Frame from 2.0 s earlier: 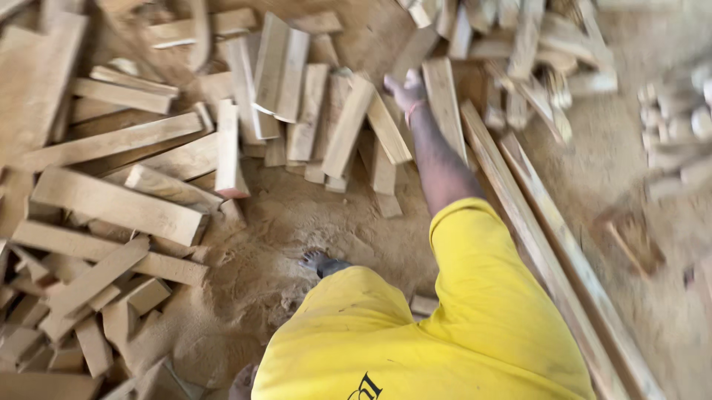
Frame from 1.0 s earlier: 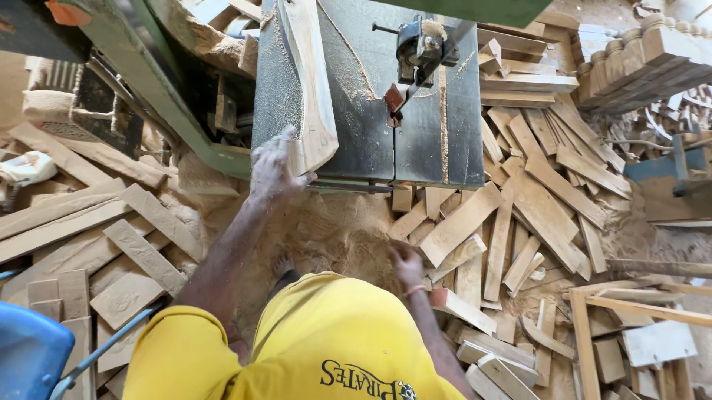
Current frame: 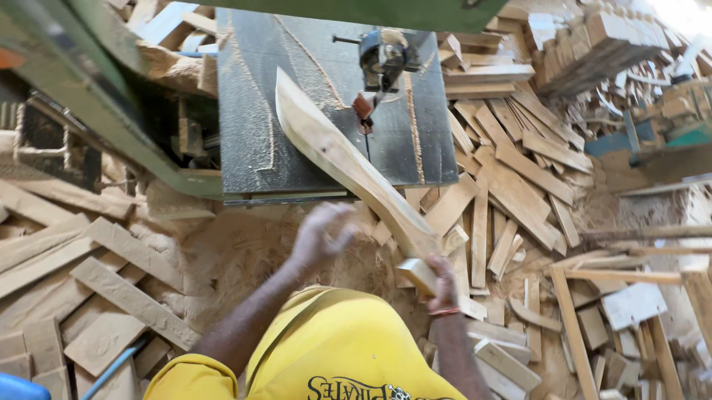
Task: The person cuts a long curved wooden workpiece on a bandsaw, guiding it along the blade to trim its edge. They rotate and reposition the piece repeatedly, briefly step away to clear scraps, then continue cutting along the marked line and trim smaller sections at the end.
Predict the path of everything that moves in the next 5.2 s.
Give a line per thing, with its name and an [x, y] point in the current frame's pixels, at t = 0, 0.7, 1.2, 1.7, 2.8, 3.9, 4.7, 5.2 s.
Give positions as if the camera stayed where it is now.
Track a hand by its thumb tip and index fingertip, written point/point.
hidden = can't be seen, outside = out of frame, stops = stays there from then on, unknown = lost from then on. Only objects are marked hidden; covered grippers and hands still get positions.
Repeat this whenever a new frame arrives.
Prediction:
long curved wooden workpiece: [358, 178] [413, 174] [447, 132] [452, 123] [450, 117] [450, 112] stops
left hand: [354, 228]/[351, 211] [314, 142]/[308, 141] [342, 155]/[336, 155] [348, 126]/[340, 130] [347, 119]/[338, 123] [335, 122]/[329, 125] [340, 106]/[330, 113] [308, 74]/[308, 78]
right hand: [431, 259]/[431, 255] [493, 210]/[496, 182] [385, 181]/[404, 131] [387, 159]/[406, 120] [385, 154]/[402, 112] [378, 153]/[393, 111] [375, 146]/[390, 101] [373, 130]/[393, 92]

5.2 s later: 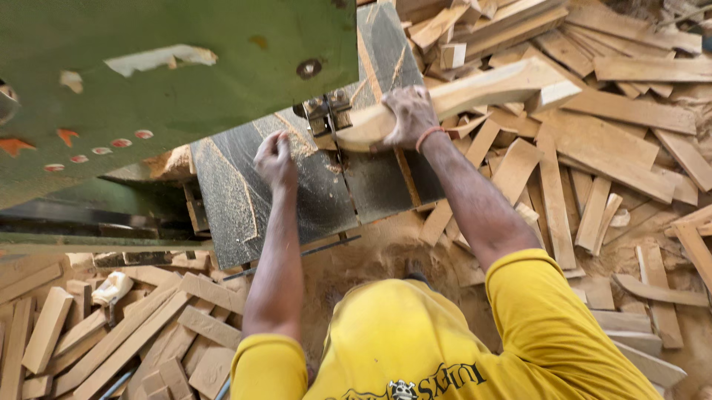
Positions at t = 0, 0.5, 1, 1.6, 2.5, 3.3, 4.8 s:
long curved wooden workpiece: [451, 98] [455, 152] [453, 164] [459, 224] [445, 227] [434, 230] [430, 236]
left hand: [281, 123]/[284, 125] [441, 180]/[420, 152] [442, 171]/[423, 148] [451, 195]/[430, 189] [438, 190]/[418, 192] [432, 191]/[412, 195] [441, 219]/[421, 210]
right hand: [370, 149]/[381, 101] [396, 175]/[395, 149] [570, 162]/[564, 156] [552, 293]/[533, 286] [526, 296]/[504, 285] [517, 303]/[501, 296] [488, 310]/[479, 300]

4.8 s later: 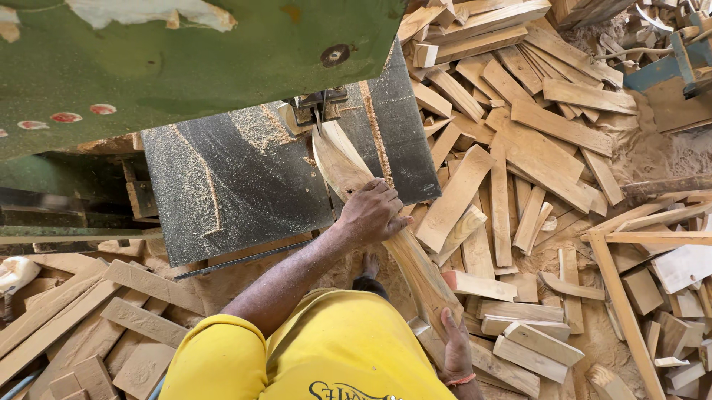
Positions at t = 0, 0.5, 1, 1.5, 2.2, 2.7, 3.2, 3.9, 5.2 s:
long curved wooden workpiece: [398, 236] [387, 232] [385, 230] [383, 227] [379, 223] [374, 218] [370, 210] [362, 200] [358, 193]
left hand: [412, 220]/[392, 209] [408, 217]/[387, 209] [403, 214]/[385, 204] [401, 212]/[383, 204] [397, 207]/[381, 197] [396, 204]/[379, 195] [392, 201]/[378, 190] [408, 242]/[385, 224] [398, 230]/[374, 220]
right hand: [447, 309]/[438, 298] [442, 307]/[435, 295] [436, 309]/[431, 296] [433, 306]/[429, 296] [427, 302]/[426, 293] [423, 301]/[423, 293] [417, 297]/[417, 289] [410, 293]/[411, 284] [395, 286]/[397, 275]

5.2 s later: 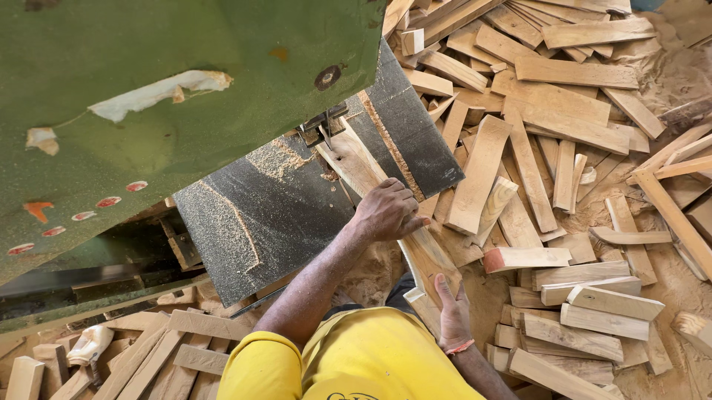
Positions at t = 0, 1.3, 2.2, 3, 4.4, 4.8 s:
long curved wooden workpiece: [380, 196] [370, 188] [366, 179] [369, 181] [358, 170] [356, 167]
left hand: [430, 222]/[403, 218] [421, 210]/[396, 207] [413, 205]/[390, 202] [426, 317]/[376, 271] [397, 307]/[359, 274] [392, 299]/[355, 266]
right hand: [441, 278]/[440, 267] [430, 268]/[431, 258] [417, 265]/[420, 253] [398, 244]/[401, 210] [380, 243]/[377, 224] [389, 220]/[382, 207]

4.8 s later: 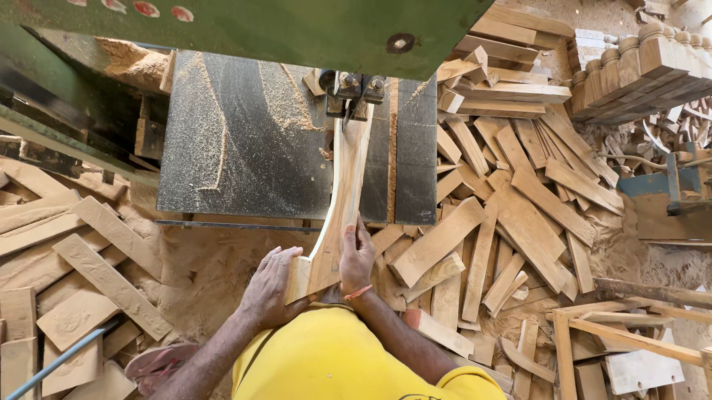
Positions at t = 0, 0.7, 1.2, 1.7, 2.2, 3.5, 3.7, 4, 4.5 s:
long curved wooden workpiece: [350, 164] [349, 165] [348, 163] [349, 158] [350, 153] [350, 147] stops
left hand: [312, 296]/[297, 248] [312, 291]/[298, 242] [316, 293]/[303, 245] [317, 286]/[303, 238] [320, 279]/[304, 230] [321, 269]/[305, 218] [321, 266]/[305, 216] [322, 262]/[304, 213] [324, 257]/[304, 210]
right hand: [350, 227]/[350, 213] [352, 222]/[353, 208] [354, 233]/[357, 217] [355, 228]/[358, 212] [356, 221]/[359, 206] [362, 210]/[362, 193] [362, 208]/[362, 192] [361, 206]/[362, 189] [360, 199]/[363, 183]

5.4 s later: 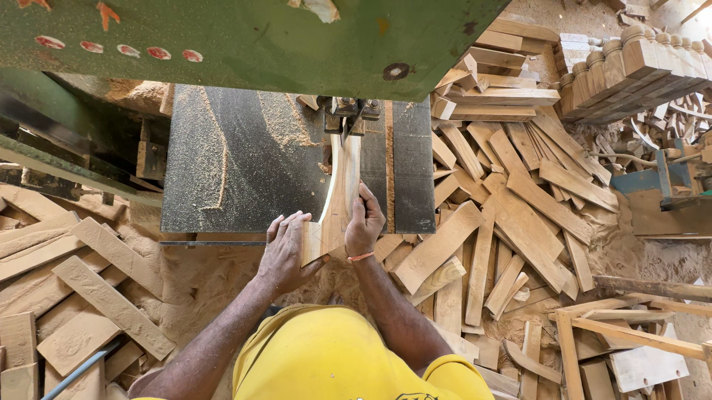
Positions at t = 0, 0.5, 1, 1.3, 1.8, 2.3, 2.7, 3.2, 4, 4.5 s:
left hand: [328, 258]/[307, 214] [329, 253]/[307, 210] [329, 248]/[307, 205] [330, 245]/[307, 204] [331, 240]/[307, 198] [332, 235]/[308, 194] [334, 233]/[309, 192] [337, 230]/[312, 189] stops
right hand: [360, 200]/[362, 184] [361, 194]/[363, 180] [360, 190]/[362, 176] [358, 186]/[360, 171] [360, 179]/[359, 168] [362, 172]/[360, 159] [363, 171]/[361, 159] [363, 167]/[359, 157] [364, 171]/[358, 166] [365, 169]/[360, 163]

